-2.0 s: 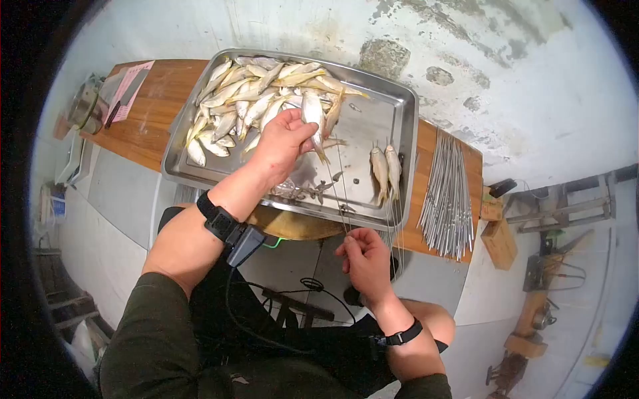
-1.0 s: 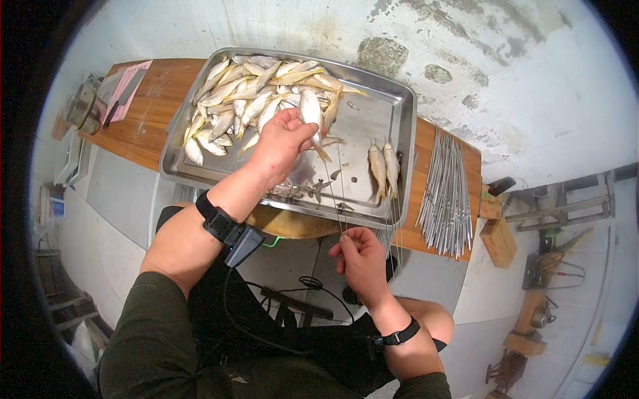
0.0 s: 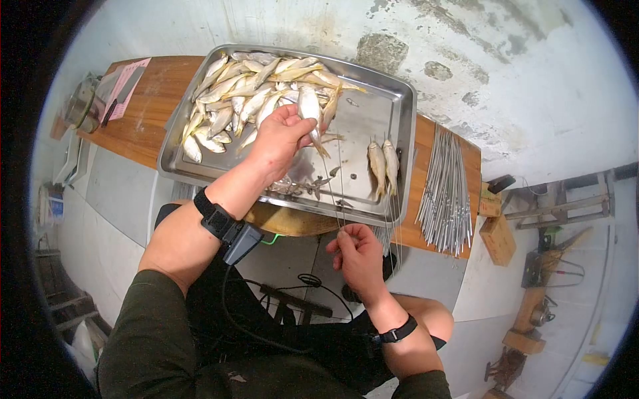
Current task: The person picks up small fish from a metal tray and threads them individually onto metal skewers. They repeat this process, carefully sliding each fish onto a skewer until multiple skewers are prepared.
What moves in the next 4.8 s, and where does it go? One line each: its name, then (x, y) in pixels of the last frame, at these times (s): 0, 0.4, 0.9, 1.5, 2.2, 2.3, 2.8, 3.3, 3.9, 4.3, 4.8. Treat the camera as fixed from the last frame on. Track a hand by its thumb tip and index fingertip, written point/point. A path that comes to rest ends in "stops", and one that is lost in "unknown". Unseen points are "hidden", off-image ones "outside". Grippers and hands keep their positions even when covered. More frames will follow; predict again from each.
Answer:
small silver-yellow fish: (310, 113) (311, 114) (311, 117) (312, 115) (307, 115) (307, 115) (306, 119) (306, 121) (307, 128) (303, 127) (310, 134)
pair of thin metal skewers: (337, 195) (337, 193) (336, 190) (333, 188) (330, 182) (330, 182) (329, 180) (327, 178) stops
left hand: (315, 120)/(314, 113) (315, 120)/(315, 114) (315, 122)/(314, 115) (312, 121)/(313, 114) (306, 115)/(312, 111) stops
right hand: (341, 232)/(339, 233) (339, 232)/(338, 232) (338, 228)/(336, 229) (335, 226)/(333, 227) (332, 222)/(330, 221) (332, 220)/(330, 221) (330, 218)/(329, 219) (328, 215)/(327, 215) (326, 212)/(325, 214) (328, 213)/(326, 213) (330, 208)/(328, 210)

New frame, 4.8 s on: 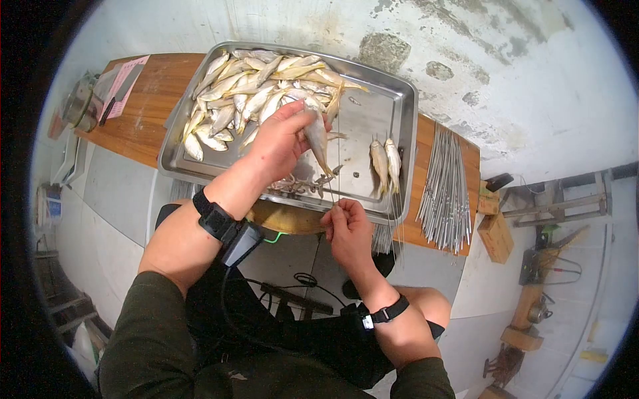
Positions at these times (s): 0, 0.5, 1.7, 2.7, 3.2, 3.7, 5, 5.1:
small silver-yellow fish: (316, 133) (310, 134) (329, 140) (309, 109) stops
left hand: (311, 112)/(318, 110) (303, 106)/(313, 110) (325, 133)/(331, 137) (312, 117)/(317, 112) (314, 118)/(319, 109) (315, 120)/(322, 112) stops
right hand: (334, 207)/(333, 208) (332, 210)/(331, 211) (340, 203)/(338, 204) (342, 224)/(346, 210) (344, 226)/(344, 216) stops

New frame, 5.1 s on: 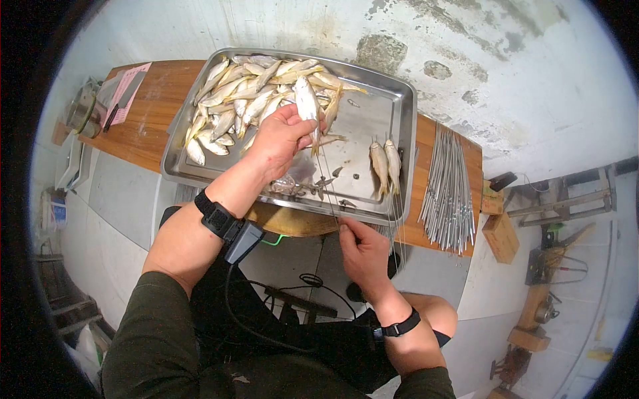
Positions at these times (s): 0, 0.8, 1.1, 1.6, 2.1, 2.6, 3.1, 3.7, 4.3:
small silver-yellow fish: (308, 109) (314, 114) (312, 113) (304, 108) (309, 112) (308, 115) (310, 119) (305, 126) (300, 123)
pair of thin metal skewers: (326, 182) (329, 180) (325, 178) (318, 177) (320, 176) (317, 176) (318, 175) (314, 175) (309, 177)
left hand: (316, 122)/(320, 114) (321, 126)/(324, 120) (317, 124)/(323, 120) (311, 117)/(318, 115) (309, 111)/(318, 111) (307, 111)/(319, 115) (307, 108)/(319, 116) (302, 103)/(314, 113) (299, 101)/(309, 109)
right hand: (345, 228)/(344, 219) (342, 224)/(340, 218) (337, 224)/(338, 215) (329, 224)/(331, 216) (330, 222)/(331, 216) (326, 223)/(328, 217) (326, 220)/(328, 212) (322, 220)/(324, 212) (320, 226)/(322, 219)

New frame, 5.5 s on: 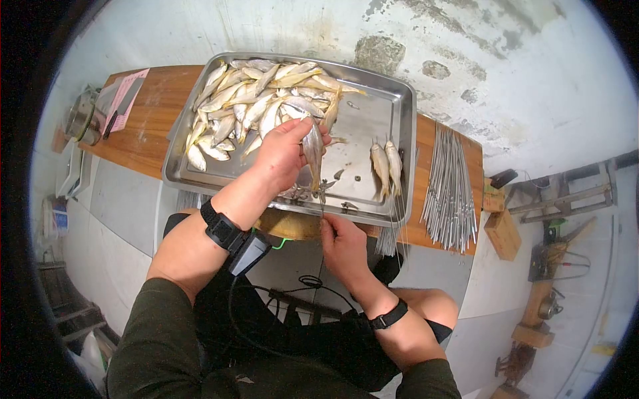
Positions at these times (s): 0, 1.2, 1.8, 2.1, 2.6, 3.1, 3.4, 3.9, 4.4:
small silver-yellow fish: (313, 148) (308, 144) (301, 136) (296, 130) (305, 138) (313, 146) (309, 141) (315, 153) (317, 153)
left hand: (309, 120)/(321, 127) (303, 114)/(316, 120) (295, 106)/(304, 111) (289, 101)/(299, 105) (300, 110)/(307, 114) (308, 116)/(315, 122) (304, 113)/(314, 118) (312, 124)/(320, 129) (314, 123)/(325, 130)

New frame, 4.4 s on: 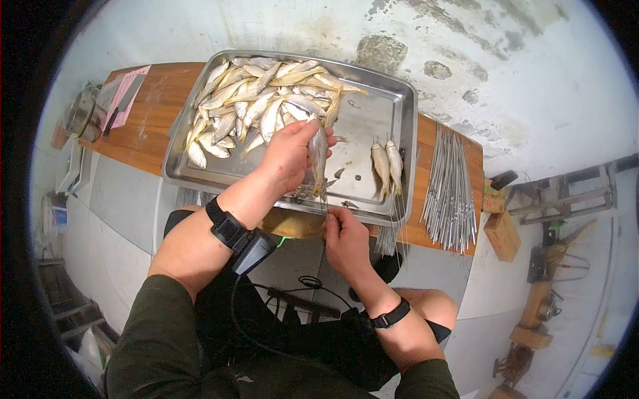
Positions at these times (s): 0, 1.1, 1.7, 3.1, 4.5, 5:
small silver-yellow fish: (318, 152) (319, 152) (320, 154) (320, 154) (388, 165) (388, 165)
pair of thin metal skewers: (323, 179) (324, 180) (325, 182) (325, 184) (395, 212) (395, 212)
left hand: (316, 121)/(327, 129) (314, 119)/(327, 129) (318, 123)/(328, 133) (320, 125)/(330, 135) (289, 103)/(294, 111) (299, 116)/(296, 107)
right hand: (329, 217)/(329, 215) (325, 217)/(325, 217) (328, 215)/(324, 219) (325, 214)/(322, 222) (402, 223)/(408, 222) (403, 219)/(407, 220)

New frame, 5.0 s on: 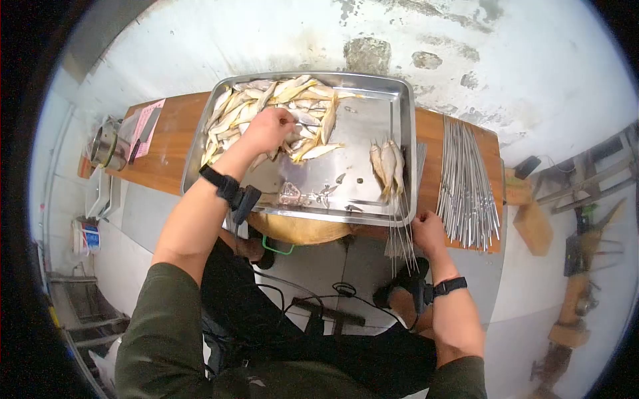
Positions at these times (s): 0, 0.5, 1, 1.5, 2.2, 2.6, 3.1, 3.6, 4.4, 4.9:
small silver-white fish: hidden (305, 117) (283, 108) (300, 152) (309, 140) (305, 136) (299, 124) (295, 117) stops
pair of thin metal skewers: (418, 190) (431, 188) (402, 210) (343, 214) (337, 212) (334, 205) (345, 196) stops
left hand: (291, 129)/(289, 120) (306, 124)/(305, 117) (273, 96)/(283, 101) (297, 146)/(303, 143) (308, 136)/(314, 131) (307, 133)/(313, 130) (296, 126)/(307, 115) (295, 121)/(301, 111) (301, 123)/(305, 113) (301, 123)/(306, 115)
right hand: (413, 219)/(419, 220) (431, 211)/(431, 213) (414, 228)/(414, 226) (351, 264)/(355, 261) (345, 244)/(348, 245) (343, 239)/(343, 239) (354, 239)/(353, 234) (360, 244)/(360, 239) (359, 245)/(359, 241) (359, 247)/(358, 244)

